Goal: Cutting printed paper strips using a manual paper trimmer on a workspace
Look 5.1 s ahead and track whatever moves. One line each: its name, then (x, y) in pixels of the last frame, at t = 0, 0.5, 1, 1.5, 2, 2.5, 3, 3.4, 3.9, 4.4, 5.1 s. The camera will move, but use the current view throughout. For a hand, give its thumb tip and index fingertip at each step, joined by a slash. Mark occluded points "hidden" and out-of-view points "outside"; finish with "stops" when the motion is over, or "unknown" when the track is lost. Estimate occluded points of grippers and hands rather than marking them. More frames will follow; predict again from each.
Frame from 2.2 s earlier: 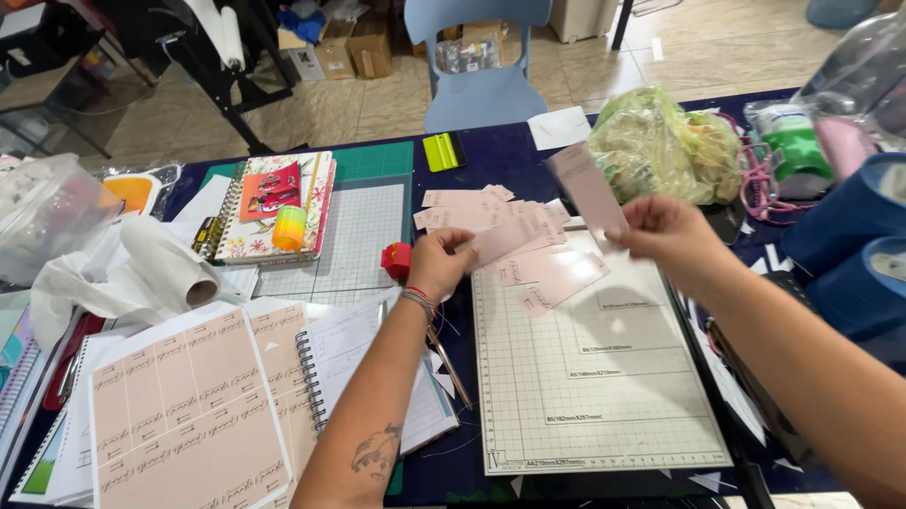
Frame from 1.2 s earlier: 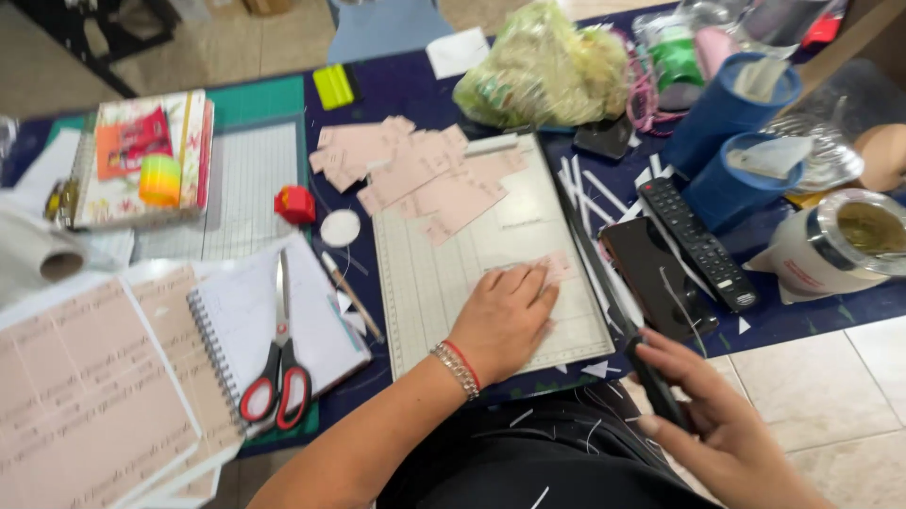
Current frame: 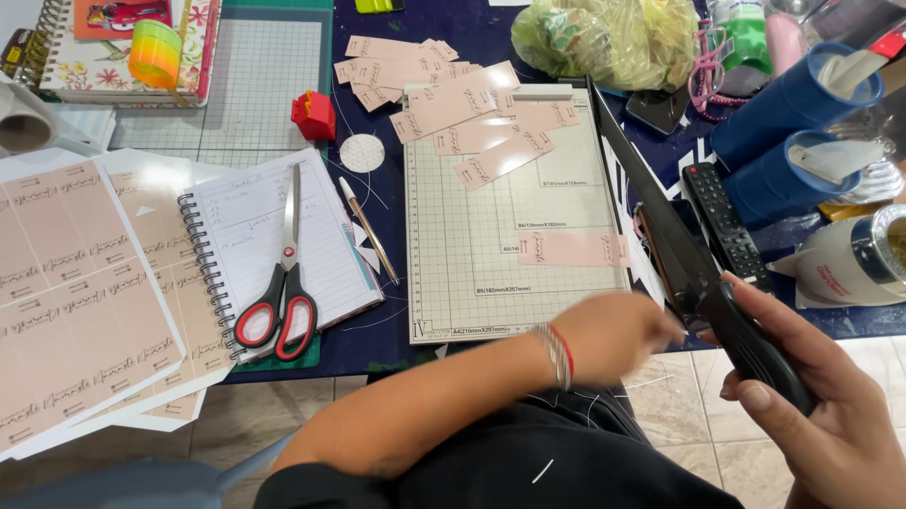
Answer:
pink printed paper strip: (573, 250) (579, 250) (583, 247) (585, 248) (586, 247) (590, 247) (588, 315) (531, 184) hidden hidden hidden
bunch of pink paper strips: (487, 131) (487, 131) (487, 131) (487, 131) (487, 131) (487, 131) (487, 131) (487, 131) (502, 133) (518, 160) (511, 188)
paper trimmer's black blade arm: (682, 254) (661, 262) (637, 264) (631, 267) (630, 266) (624, 269) (616, 269) stops
left hand: (665, 338)/(679, 350) (635, 326)/(631, 260) (633, 323)/(629, 253) (635, 324)/(631, 252) (635, 323)/(630, 253) (635, 321)/(631, 257) (614, 340)/(602, 351) (578, 194)/(581, 202) (472, 107)/(460, 69) (521, 189)/(501, 115) (507, 228)/(503, 163)
right hand: (738, 380)/(740, 285) (699, 392)/(711, 316) (660, 400)/(683, 328) (661, 402)/(680, 332) (662, 400)/(679, 330) (647, 397)/(663, 336) (683, 347)/(701, 298) (611, 246)/(610, 211) (521, 224)/(514, 181) (529, 202)/(530, 131) (534, 217)/(516, 157)

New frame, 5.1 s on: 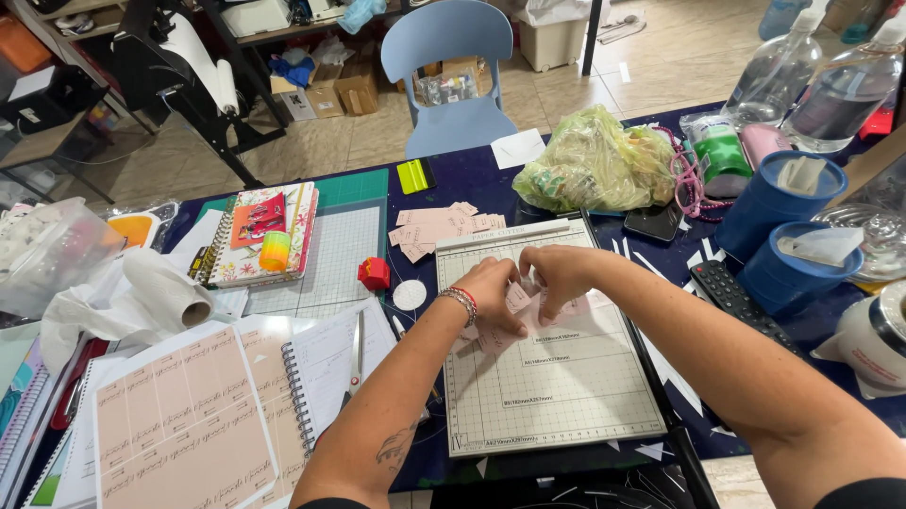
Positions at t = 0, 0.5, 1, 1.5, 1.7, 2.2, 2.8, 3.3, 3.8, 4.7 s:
bunch of pink paper strips: (525, 304) (531, 323) (529, 335) (529, 345) (531, 345) (533, 346) (510, 336) (522, 341) (528, 327) (451, 212)
left hand: (527, 338)/(518, 284) (514, 353)/(506, 305) (515, 348)/(512, 315) (518, 373)/(515, 327) (519, 374)/(515, 334) (521, 389)/(520, 340) (468, 386)/(449, 334) (495, 366)/(505, 349) (499, 352)/(503, 321) (416, 405)/(409, 369)
right hand: (548, 326)/(527, 279) (555, 346)/(538, 310) (552, 349)/(542, 316) (560, 367)/(543, 331) (559, 369)/(544, 341) (563, 373)/(538, 343) (556, 352)/(542, 336) (534, 355)/(530, 331) (561, 352)/(535, 299) (465, 213)/(457, 207)

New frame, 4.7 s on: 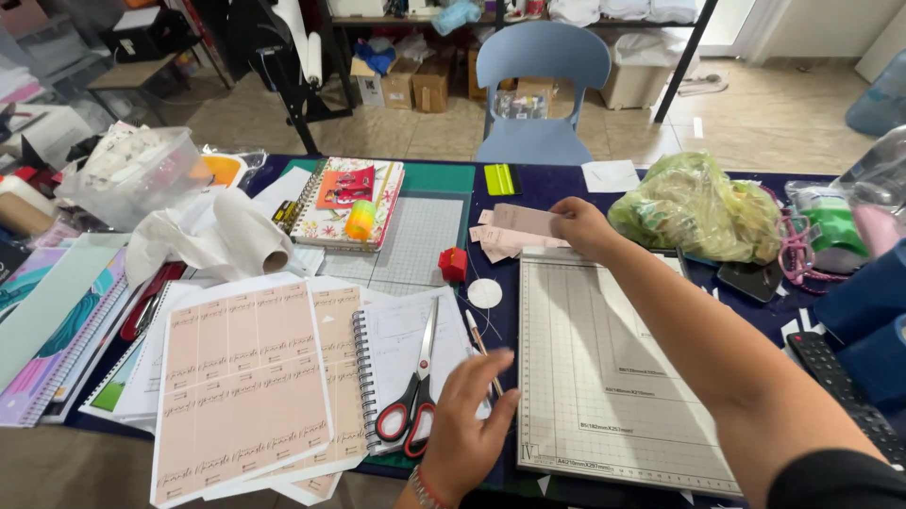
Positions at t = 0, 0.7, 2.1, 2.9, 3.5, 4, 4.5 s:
bunch of pink paper strips: (529, 222) (498, 223) stops
left hand: (514, 393)/(511, 357) outside outside outside outside outside outside
right hand: (558, 225)/(549, 217) (666, 395)/(651, 334) outside outside outside outside outside

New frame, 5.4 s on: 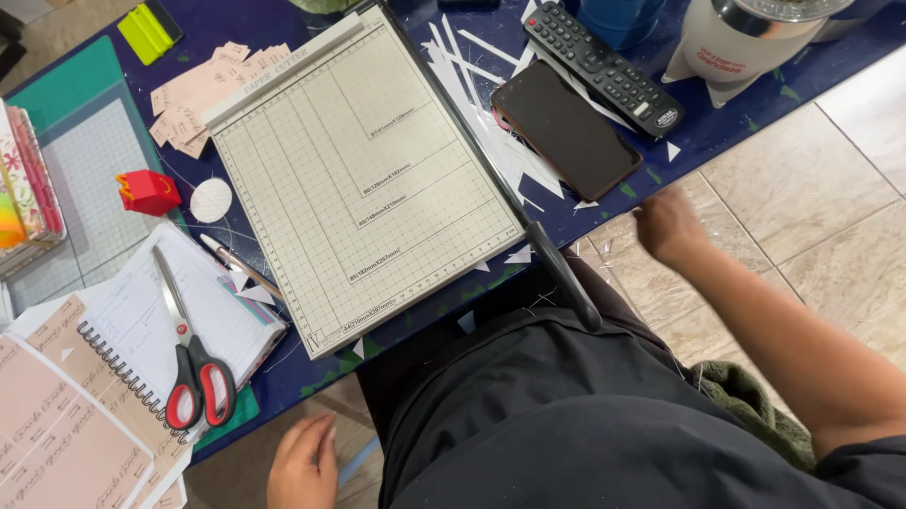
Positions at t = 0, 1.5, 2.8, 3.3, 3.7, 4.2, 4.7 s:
left hand: (330, 431)/(334, 418) (420, 399)/(424, 391) (409, 404)/(416, 389) (393, 357)/(393, 358) (414, 340)/(416, 343) (378, 432)/(376, 419) outside
right hand: (601, 253)/(587, 251) (567, 361)/(565, 362) (625, 252)/(617, 217) (550, 300)/(561, 313) (560, 276)/(571, 272) (582, 262)/(575, 247) (604, 229)/(587, 218)

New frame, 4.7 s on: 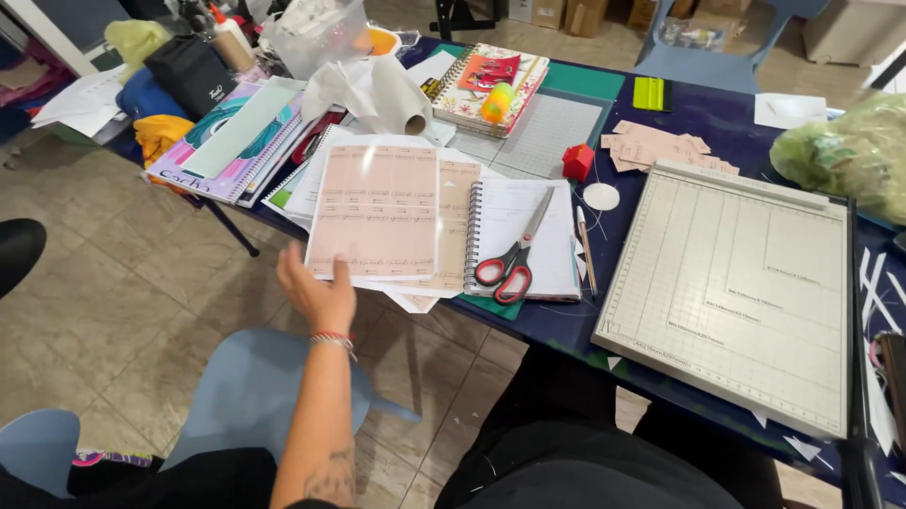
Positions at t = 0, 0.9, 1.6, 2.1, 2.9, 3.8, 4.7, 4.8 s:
paper trimmer's black blade arm: (855, 361) (855, 361) (905, 383) outside (866, 408) (867, 399) (891, 369) (890, 368)
glossy pink printed sheet: (375, 209) hidden (657, 318) (663, 315) (692, 316) (690, 315) (679, 310) (678, 310)
right hand: outside/(810, 486) outside outside outside outside outside outside outside

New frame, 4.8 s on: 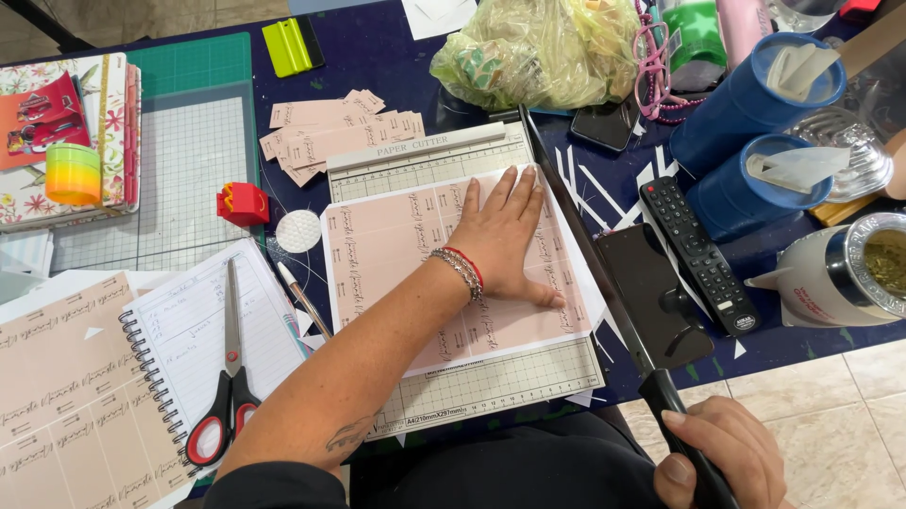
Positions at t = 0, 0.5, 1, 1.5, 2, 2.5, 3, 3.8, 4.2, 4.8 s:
paper trimmer's black blade arm: (614, 300) (595, 305) (610, 316) (600, 312) (594, 306) (658, 304) (653, 282) (656, 287) (634, 287) (629, 294)
glossy pink printed sheet: (457, 273) (457, 271) (462, 278) (456, 273) (455, 277) (457, 277) (423, 331) (466, 331) (467, 290) (472, 264)
left hand: (565, 309)/(543, 185) (567, 312)/(548, 188) (569, 314)/(547, 187) (582, 334)/(545, 186) (580, 332)/(546, 188) (581, 335)/(548, 189) (534, 367)/(503, 279) (570, 305)/(522, 195) (563, 307)/(541, 183) (557, 302)/(550, 171)
right hand: (676, 448)/(677, 414) (630, 443)/(636, 421) (645, 437)/(656, 414) (635, 437)/(647, 415) (622, 430)/(632, 419) (691, 414)/(742, 393) (712, 372)/(748, 349) (710, 386)/(728, 351) (686, 398)/(696, 369) (690, 409)/(716, 409)

